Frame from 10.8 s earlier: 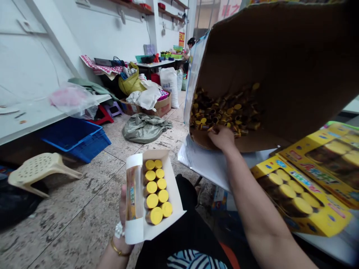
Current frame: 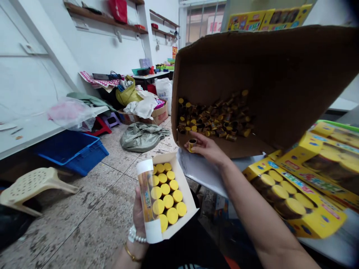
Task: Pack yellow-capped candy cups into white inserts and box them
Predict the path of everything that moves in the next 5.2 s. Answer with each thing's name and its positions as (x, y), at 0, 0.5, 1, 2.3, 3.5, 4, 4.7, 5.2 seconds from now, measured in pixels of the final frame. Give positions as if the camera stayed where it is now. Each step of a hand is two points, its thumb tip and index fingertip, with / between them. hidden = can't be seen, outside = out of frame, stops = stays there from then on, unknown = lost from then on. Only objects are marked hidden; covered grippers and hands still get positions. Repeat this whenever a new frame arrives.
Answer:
open candy box with white flaps: (165, 197) (155, 220) (154, 203) (153, 200) (157, 203) (156, 190) (156, 193) (163, 200)
yellow-capped candy cup: (192, 145) (173, 224) (174, 209) (173, 206) (176, 204) (176, 195) (175, 198) (179, 203)
yellow-capped candy cup: hidden hidden hidden (167, 195) (171, 194) (171, 185) (170, 189) (175, 193)
yellow-capped candy cup: hidden hidden hidden hidden (167, 184) (167, 176) (165, 180) (170, 185)
yellow-capped candy cup: hidden hidden hidden hidden hidden hidden (196, 149) (184, 157)
left hand: (139, 188)/(159, 177) (134, 207)/(152, 198) (130, 197)/(146, 186) (128, 196)/(143, 185) (134, 195)/(151, 181) (133, 185)/(150, 173) (133, 191)/(150, 178) (141, 193)/(155, 183)
right hand: (190, 146)/(189, 135) (169, 231)/(164, 213) (189, 132)/(192, 127) (191, 137)/(191, 132) (176, 186)/(179, 170) (185, 137)/(186, 133) (196, 152)/(195, 144) (165, 181)/(164, 180)

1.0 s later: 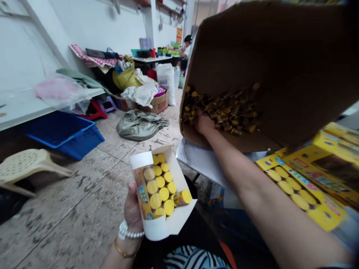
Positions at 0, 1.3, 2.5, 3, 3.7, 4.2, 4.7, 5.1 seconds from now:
open candy box with white flaps: (160, 191) (158, 188) (161, 191) (161, 178) (160, 181) (167, 188) (165, 178) (159, 185)
yellow-capped candy cup: (182, 198) (179, 195) (181, 193) (181, 184) (180, 187) (184, 192) (182, 186) (176, 194)
yellow-capped candy cup: hidden (173, 184) (175, 182) (177, 174) (175, 177) (180, 182) (178, 175) (172, 182)
yellow-capped candy cup: hidden hidden (172, 173) (172, 165) (170, 169) (175, 174) (174, 166) (169, 173)
yellow-capped candy cup: hidden hidden hidden hidden (201, 140) (189, 147) (171, 157) (165, 164)
left hand: (135, 184)/(153, 174) (131, 183)/(148, 172) (137, 182)/(155, 169) (136, 172)/(155, 160) (136, 177)/(154, 166) (144, 180)/(159, 171) (140, 170)/(156, 160) (134, 178)/(155, 167)
right hand: (194, 121)/(197, 117) (195, 127)/(196, 122) (180, 176)/(183, 159) (189, 127)/(191, 122) (201, 143)/(200, 135) (170, 169)/(169, 168) (196, 122)/(197, 121) (201, 136)/(199, 124)

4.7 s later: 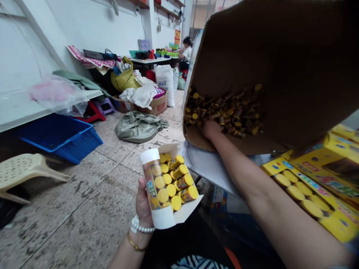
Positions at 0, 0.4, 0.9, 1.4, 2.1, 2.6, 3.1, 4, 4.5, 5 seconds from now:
open candy box with white flaps: (169, 185) (163, 193) (172, 192) (165, 190) (159, 188) (162, 182) (163, 180) (166, 184) (167, 192) (165, 172)
yellow-capped candy cup: (188, 194) (182, 202) (192, 200) (185, 200) hidden hidden (184, 183) (186, 189) (188, 195) (188, 178)
yellow-capped candy cup: (184, 182) (177, 190) (187, 188) (180, 188) (176, 184) (177, 179) (178, 174) hidden hidden (183, 167)
yellow-capped candy cup: (179, 172) (173, 180) (182, 177) (176, 178) (172, 174) (172, 170) (173, 165) (173, 171) hidden hidden
yellow-capped candy cup: (176, 162) (169, 169) (177, 169) (172, 167) (168, 165) (172, 160) (169, 156) (170, 161) (173, 164) (171, 149)
yellow-capped candy cup: hidden hidden (175, 158) (168, 159) (163, 156) (167, 152) (165, 147) (166, 153) (169, 155) (166, 141)
yellow-capped candy cup: hidden hidden hidden hidden (174, 201) (176, 198) (179, 191) (182, 197) (182, 204) (182, 185)
yellow-capped candy cup: hidden hidden hidden hidden hidden hidden hidden (185, 171) (177, 190) (175, 173)
yellow-capped candy cup: hidden hidden hidden hidden hidden hidden hidden hidden (176, 176) (175, 159)
left hand: (143, 177)/(159, 166) (136, 186)/(159, 173) (146, 182)/(167, 171) (139, 183)/(157, 171) (131, 187)/(152, 170) (140, 177)/(157, 165) (139, 176)/(155, 162) (138, 181)/(158, 164) (142, 182)/(159, 172) (139, 166)/(159, 154)
right hand: (199, 124)/(200, 123) (204, 138)/(202, 126) (180, 163)/(174, 153) (208, 123)/(213, 125) (181, 199)/(178, 193) (179, 192)/(173, 183) (200, 128)/(198, 127) (183, 175)/(173, 163) (180, 177)/(173, 165) (204, 126)/(204, 121)

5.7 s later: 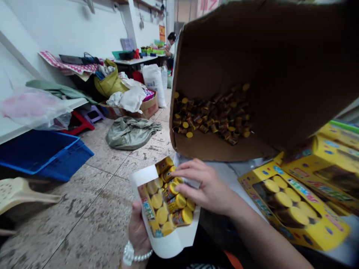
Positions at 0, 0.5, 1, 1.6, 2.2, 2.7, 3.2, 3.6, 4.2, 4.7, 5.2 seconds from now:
open candy box with white flaps: (165, 206) (165, 194) (176, 227) (165, 209) (178, 215) (178, 208) (167, 210) (158, 213) (165, 181) (167, 187) (165, 212)
yellow-capped candy cup: (189, 205) (188, 199) (203, 228) (191, 214) hidden hidden hidden (186, 216) (189, 187) (191, 195) hidden
yellow-capped candy cup: (179, 190) (183, 188) (198, 212) (185, 200) hidden hidden hidden (180, 201) (182, 177) (185, 184) (186, 191)
yellow-capped candy cup: hidden (177, 178) (178, 182) (179, 188) hidden hidden hidden (174, 189) (175, 169) (180, 175) (180, 193)
yellow-capped candy cup: (169, 174) (170, 170) (172, 173) (174, 176) hidden hidden hidden (169, 178) (170, 161) (175, 166) (175, 181)
yellow-capped candy cup: (165, 164) (165, 162) (166, 164) (167, 167) hidden hidden hidden (163, 170) (165, 154) (169, 159) (170, 171)
yellow-capped candy cup: (182, 217) (182, 209) (196, 245) (183, 227) (198, 235) (199, 226) (186, 228) (176, 230) (180, 196) (183, 204) (185, 232)
yellow-capped candy cup: (177, 203) (176, 196) (191, 225) (177, 211) (192, 218) (191, 211) (180, 212) (170, 212) (174, 185) (178, 191) (178, 215)
yellow-capped candy cup: (172, 189) (171, 184) (185, 209) (171, 198) (184, 203) (177, 201) (169, 200) (164, 199) (167, 176) (172, 181) (172, 202)
yellow-capped candy cup: hidden hidden (184, 195) (165, 184) hidden hidden hidden (158, 187) (162, 167) (167, 172) (167, 189)
yellow-capped candy cup: hidden hidden hidden hidden (184, 184) (183, 177) (165, 176) (154, 176) (158, 158) (163, 162) (163, 177)
left hand: (137, 201)/(155, 187) (137, 191)/(156, 175) (145, 214)/(166, 200) (132, 207)/(161, 188) (146, 211)/(168, 193) (149, 207)/(162, 189) unknown
right hand: (178, 180)/(174, 172) (191, 136)/(194, 129) (187, 187)/(178, 183) (194, 140)/(194, 133) (182, 181)/(179, 182) (180, 180)/(177, 177) (193, 153)/(193, 152) (183, 133)/(185, 128) (183, 161)/(180, 159) (187, 185)/(185, 177) (192, 229)/(190, 218)

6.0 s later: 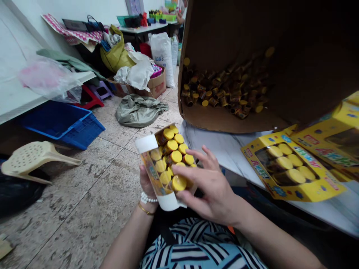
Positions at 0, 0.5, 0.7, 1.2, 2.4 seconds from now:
open candy box with white flaps: (167, 165) (168, 151) (162, 160) (157, 163) (156, 165)
yellow-capped candy cup: hidden (192, 158) (187, 167) hidden (179, 171)
yellow-capped candy cup: (188, 159) (186, 148) (181, 157) hidden (174, 160)
yellow-capped candy cup: (183, 149) (181, 138) (176, 147) hidden (169, 151)
yellow-capped candy cup: (178, 139) (176, 129) (172, 137) hidden (165, 142)
yellow-capped candy cup: (173, 130) (172, 122) (167, 127) hidden (161, 136)
yellow-capped candy cup: (174, 157) (173, 145) (169, 154) hidden (162, 158)
yellow-capped candy cup: (171, 146) (169, 135) (164, 144) hidden (157, 149)
yellow-capped candy cup: (167, 134) (165, 125) (160, 133) (158, 135) (154, 139)
yellow-capped candy cup: (179, 182) (178, 172) (173, 185) (172, 183) (166, 187)
yellow-capped candy cup: hidden hidden hidden (179, 167) (161, 173)
left hand: (141, 163)/(160, 152) (142, 150)/(158, 140) (135, 158)/(152, 146) (136, 160)/(152, 150) (131, 162)/(150, 150)
right hand: (181, 192)/(175, 180) (199, 104)/(201, 103) (200, 101)/(205, 98) (169, 169)/(160, 164) (190, 110)/(190, 108)

